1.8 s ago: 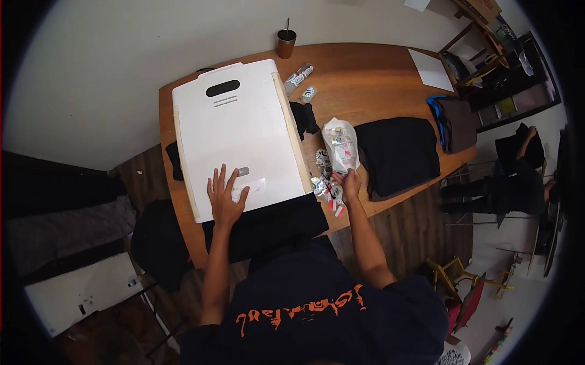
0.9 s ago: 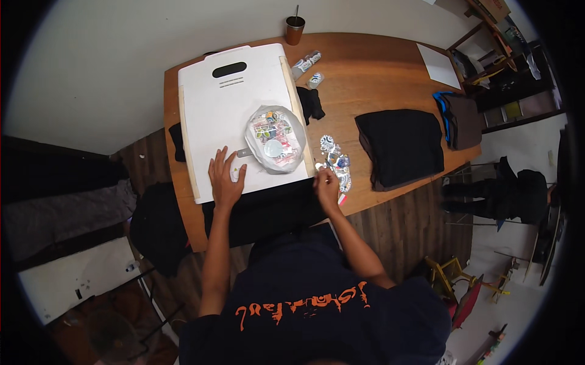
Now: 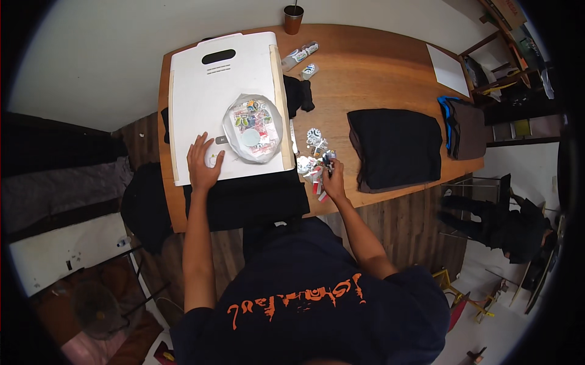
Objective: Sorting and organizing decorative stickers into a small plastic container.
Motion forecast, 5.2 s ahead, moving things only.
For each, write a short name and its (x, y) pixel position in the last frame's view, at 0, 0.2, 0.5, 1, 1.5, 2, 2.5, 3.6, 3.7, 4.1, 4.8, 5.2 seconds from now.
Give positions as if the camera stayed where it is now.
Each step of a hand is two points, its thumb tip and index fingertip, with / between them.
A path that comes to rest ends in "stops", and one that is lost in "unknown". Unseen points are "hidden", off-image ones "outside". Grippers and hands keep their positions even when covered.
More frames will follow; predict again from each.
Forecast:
small black thread snips: (327, 161) (313, 161) (312, 155) (324, 160) (318, 125) (304, 134) hidden (285, 123) (284, 125) (286, 147) (289, 140) (282, 145)
round blue, yellow and black logo sticker: hidden hidden hidden (309, 163) (293, 124) (261, 140) (259, 129) (263, 137) (264, 137) (255, 138) (249, 138) (254, 145)
left hand: (218, 150)/(209, 137) (218, 148)/(209, 135) (218, 149)/(210, 136) (220, 146)/(210, 133) (219, 142)/(210, 135) (252, 143)/(244, 133) (253, 132)/(242, 122) (254, 135)/(248, 124) (256, 136)/(249, 125) (240, 138)/(239, 131) (246, 143)/(239, 131) (251, 146)/(244, 133)
right hand: (319, 166)/(327, 156) (300, 165)/(309, 153) (299, 164)/(307, 151) (308, 160)/(310, 155) (296, 125)/(299, 121) (283, 132)/(294, 128) (258, 140)/(262, 119) (265, 120)/(263, 125) (264, 123)/(263, 129) (276, 149)/(279, 145) (284, 144)/(278, 140) (282, 142)/(268, 146)

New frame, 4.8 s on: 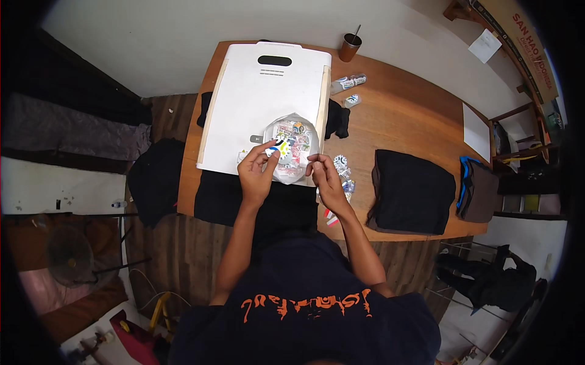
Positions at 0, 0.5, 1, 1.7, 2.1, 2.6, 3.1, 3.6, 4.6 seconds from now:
small black thread snips: (315, 161) (308, 164) (307, 170) (303, 170) stops
round blue, yellow and black logo sticker: (279, 148) (284, 155) (286, 156) (287, 159) stops
left hand: (275, 152)/(271, 138) (280, 156)/(277, 141) (282, 159)/(281, 145) (282, 161)/(282, 147) (283, 162)/(283, 147) stops
right hand: (310, 163)/(305, 158) (310, 160)/(294, 161) (311, 166)/(295, 173) (307, 169)/(292, 180) stops

